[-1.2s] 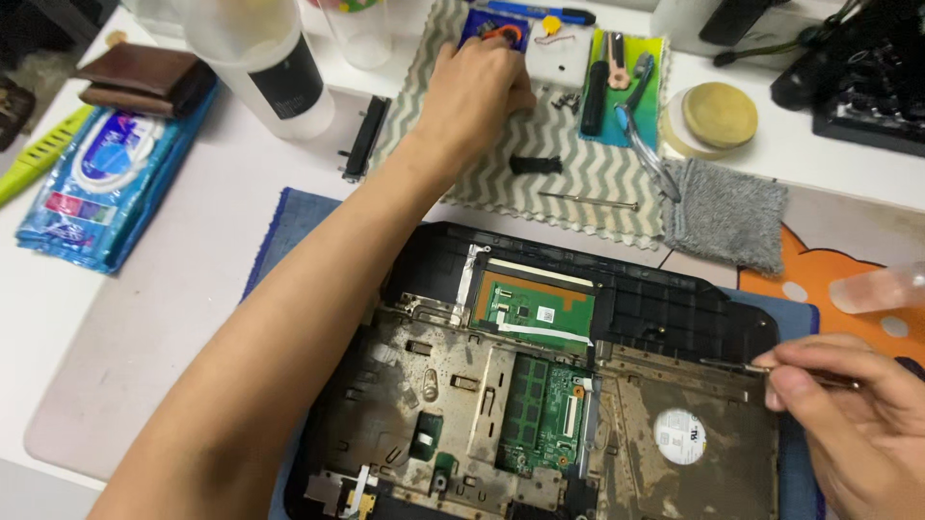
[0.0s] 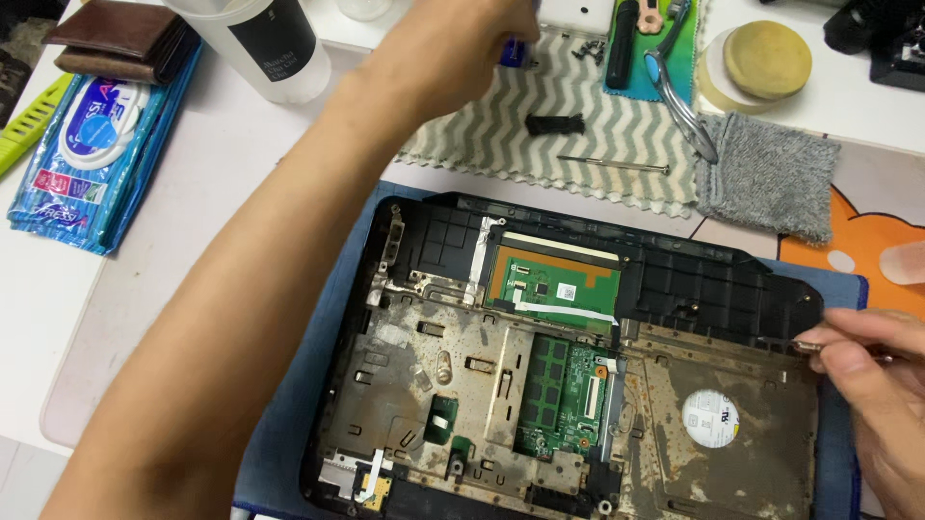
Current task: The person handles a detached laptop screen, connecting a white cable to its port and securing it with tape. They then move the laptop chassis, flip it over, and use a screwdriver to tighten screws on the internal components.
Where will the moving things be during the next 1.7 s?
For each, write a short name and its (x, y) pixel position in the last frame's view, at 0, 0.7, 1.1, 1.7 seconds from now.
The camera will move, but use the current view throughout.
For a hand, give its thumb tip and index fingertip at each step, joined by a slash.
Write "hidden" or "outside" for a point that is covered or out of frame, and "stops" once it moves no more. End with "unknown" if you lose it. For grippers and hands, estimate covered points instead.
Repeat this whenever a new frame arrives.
small metal screwdriver: (838, 351) (707, 339) (652, 311) (643, 294)
left hand: (493, 44)/(527, 54) (271, 390)/(282, 379) (316, 385)/(319, 383) (494, 336)/(481, 319)
right hand: (839, 351)/(840, 321) (674, 355)/(660, 324) (597, 327)/(619, 348) (598, 314)/(609, 323)

